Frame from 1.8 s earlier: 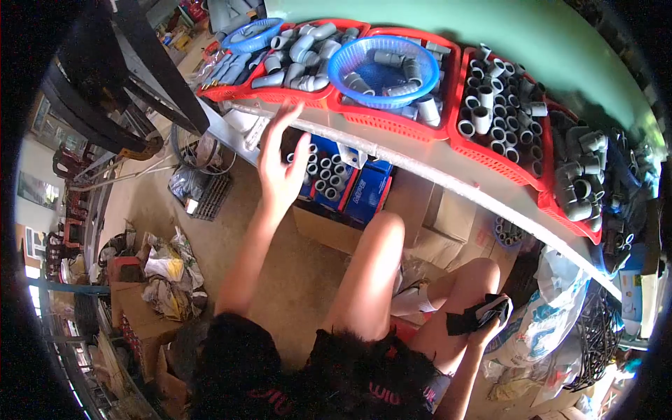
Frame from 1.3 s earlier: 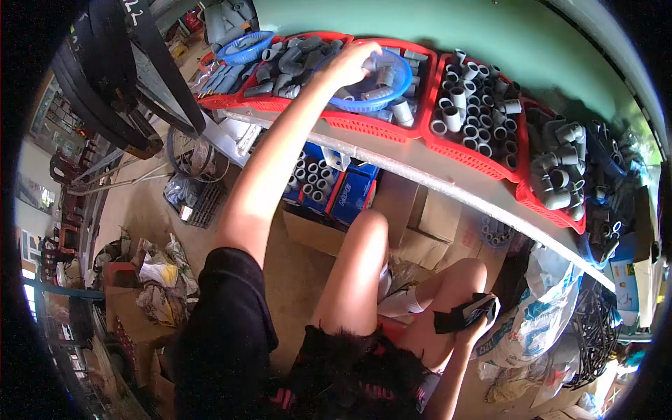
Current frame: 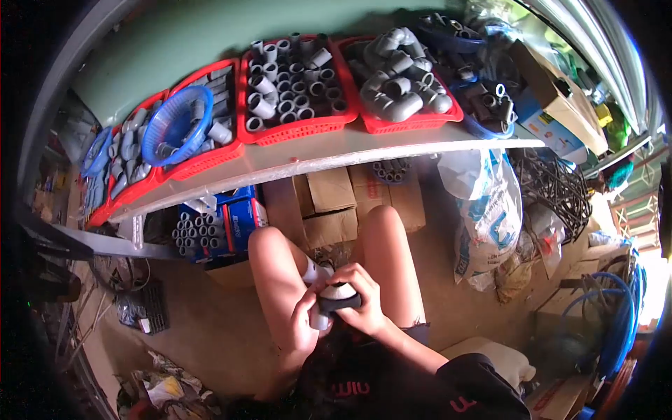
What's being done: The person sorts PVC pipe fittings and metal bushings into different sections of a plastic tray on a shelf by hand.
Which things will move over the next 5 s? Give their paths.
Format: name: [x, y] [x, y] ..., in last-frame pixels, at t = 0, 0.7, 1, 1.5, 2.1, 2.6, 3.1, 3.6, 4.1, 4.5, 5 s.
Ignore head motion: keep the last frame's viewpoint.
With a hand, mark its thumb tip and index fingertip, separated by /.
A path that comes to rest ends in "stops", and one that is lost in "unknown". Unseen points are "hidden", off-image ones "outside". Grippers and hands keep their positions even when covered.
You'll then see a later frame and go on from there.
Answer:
black and white cloth: [339, 297] [353, 293] [336, 291] [334, 319] [334, 317] [347, 311] [330, 312] [322, 316] [312, 284] [399, 258] [397, 254]
grey PVC coupling: [320, 317] [320, 310] [331, 317] hidden hidden [311, 313] [306, 313] [301, 314] [296, 314] [202, 271] [208, 255]
left hand: [305, 292]/[323, 290] [299, 286]/[318, 292] [317, 290]/[329, 284] [294, 288]/[331, 285] [300, 307]/[330, 298] [296, 293]/[315, 280] [295, 299]/[318, 287] [310, 295]/[323, 293] [289, 310]/[298, 299] [205, 270]/[197, 266] [218, 249]/[196, 247]
right hand: [336, 302]/[333, 279] [344, 295]/[347, 270] [332, 297]/[334, 271] [326, 322]/[327, 300] [327, 318]/[329, 305] [341, 314]/[344, 297] [327, 314]/[327, 297] [318, 308]/[320, 297] [311, 274]/[309, 260] [409, 244]/[408, 230] [410, 237]/[407, 226]

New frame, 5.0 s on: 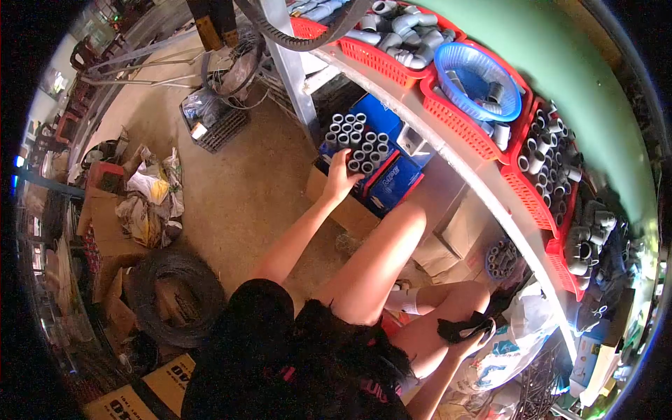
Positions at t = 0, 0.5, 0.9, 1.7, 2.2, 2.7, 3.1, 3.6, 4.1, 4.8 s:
black and white cloth: [465, 328] [466, 328] [466, 329] [466, 328] [466, 328] [466, 328] [471, 334] [443, 343] [441, 346] [445, 351]
grey PVC coupling: [488, 106] [488, 106] [488, 106] [488, 106] [488, 106] [492, 107] [510, 140] hidden hidden hidden
left hand: [362, 173]/[351, 152] [370, 176]/[355, 146] [372, 174]/[357, 146] [367, 173]/[356, 149] [358, 170]/[351, 152] [484, 104]/[481, 93] [498, 155]/[495, 125] [429, 342]/[447, 318] [434, 322]/[434, 315] [441, 321]/[446, 323]
right hand: [487, 328]/[489, 319] [484, 328]/[490, 319] [485, 328]/[490, 320] [484, 327]/[489, 319] [486, 328]/[492, 320] [482, 330]/[491, 320] [493, 338]/[493, 325] [441, 334]/[455, 331] [441, 342]/[460, 333] [438, 343]/[457, 338]

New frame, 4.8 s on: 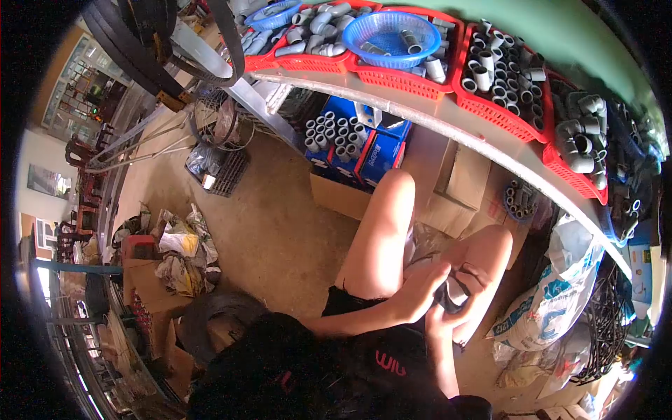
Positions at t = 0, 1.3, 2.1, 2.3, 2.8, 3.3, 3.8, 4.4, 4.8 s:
black and white cloth: [452, 294] [458, 289] [435, 261] [454, 244] [478, 273] [473, 282] [486, 280] [482, 281] [446, 279]
grey PVC coupling: hidden hidden hidden [423, 279] [326, 153] [333, 151] hidden hidden hidden
grey PVC coupling: [412, 42] [412, 42] [412, 42] [412, 42] [412, 42] [412, 42] [412, 42] [379, 11] [401, 78]
left hand: [443, 266]/[456, 268] [444, 269]/[457, 267] [418, 235]/[433, 244] [425, 258]/[428, 267] [330, 157]/[322, 147] [339, 156]/[328, 144] [332, 100]/[322, 75] [394, 16]/[387, 4] [433, 269]/[445, 261]
right hand: [441, 287]/[460, 276] [450, 280]/[464, 271] [431, 254]/[444, 241] [455, 241]/[466, 225] [495, 265]/[502, 252] [496, 268]/[496, 263] [513, 271]/[511, 259] [504, 275]/[504, 264] [442, 271]/[455, 260]

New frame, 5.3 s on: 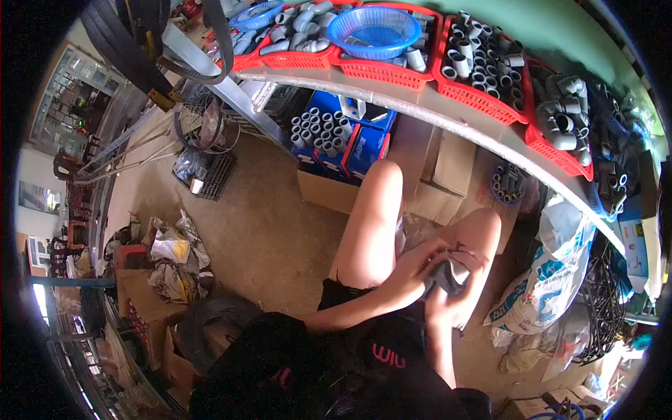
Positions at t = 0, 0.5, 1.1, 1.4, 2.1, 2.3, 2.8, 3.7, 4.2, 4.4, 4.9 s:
black and white cloth: [447, 276] [480, 266] [475, 259] [447, 262] [452, 250] [490, 224] [467, 252] [464, 245] [446, 255] [446, 248] [477, 244]
grey PVC coupling: [409, 163] [422, 252] [426, 259] [428, 260] [434, 262] [435, 262] [436, 263] [438, 264] [423, 225] [402, 202] [367, 163]
left hand: [443, 256]/[452, 252] [409, 224]/[432, 232] [415, 239]/[439, 240] [435, 241]/[439, 234] [429, 222]/[450, 226] [427, 228]/[448, 242] [436, 231]/[454, 235] [436, 243]/[449, 232] [426, 227]/[433, 217] [434, 245]/[444, 226] [366, 154]/[363, 148]
right hand: [446, 269]/[460, 258] [490, 265]/[500, 252] [486, 258]/[495, 242] [432, 247]/[448, 238] [447, 238]/[460, 223] [494, 216]/[502, 201] [464, 239]/[481, 228] [469, 243]/[482, 227] [449, 253]/[462, 238] [440, 247]/[450, 230] [495, 236]/[499, 227]

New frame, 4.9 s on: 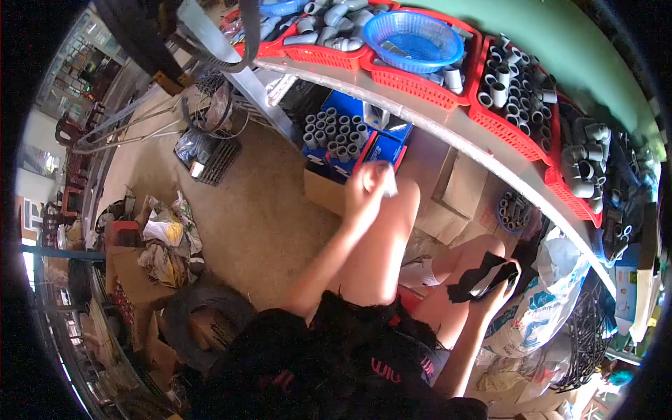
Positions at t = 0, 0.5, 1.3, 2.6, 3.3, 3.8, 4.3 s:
black and white cloth: [483, 278] [475, 286] [479, 288] [480, 309] [476, 326] [504, 329] [469, 306]
grey PVC coupling: [386, 182] [380, 139] stops
grey PVC coupling: [395, 49] [395, 49] [402, 48] hidden hidden [460, 303] [443, 310]
left hand: [387, 172]/[384, 164] [387, 141]/[381, 130] [397, 50]/[413, 51] [469, 291]/[484, 280] [467, 299]/[476, 298] [471, 300]/[471, 287] [457, 314]/[464, 295]
right hand: [503, 273]/[507, 264] [494, 280]/[496, 273] [502, 283]/[500, 274] [477, 299]/[497, 296] [470, 317]/[489, 314] [519, 317]/[529, 316] [499, 289]/[492, 276]

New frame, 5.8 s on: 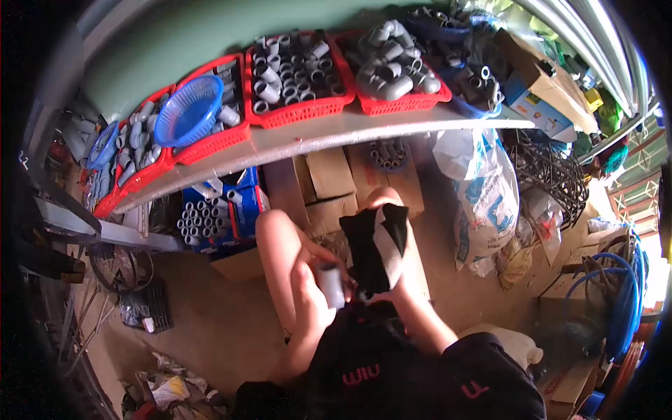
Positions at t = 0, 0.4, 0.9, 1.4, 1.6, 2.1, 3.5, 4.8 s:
black and white cloth: [376, 247] [336, 269] [378, 235] [397, 234] [399, 234] [401, 233] [279, 76] [279, 76]
round blue plastic basket: [189, 111] [189, 111] [189, 111] [189, 111] [189, 111] [189, 111] [261, 270] [275, 271]
grey PVC coupling: [332, 287] [337, 302] [278, 257] [235, 210] [237, 206] stops
left hand: [285, 262]/[331, 261] [313, 250]/[330, 251] [266, 239]/[269, 242] [241, 209]/[233, 209] [240, 209]/[232, 205] [200, 181]/[181, 178] [276, 312]/[267, 304] [251, 289]/[249, 269]
right hand: [372, 231]/[369, 214] [328, 263]/[327, 243] [394, 210]/[385, 206] [400, 218]/[393, 208] [390, 225]/[391, 210] [397, 223]/[395, 208] [289, 72]/[292, 49] [227, 117]/[211, 109]

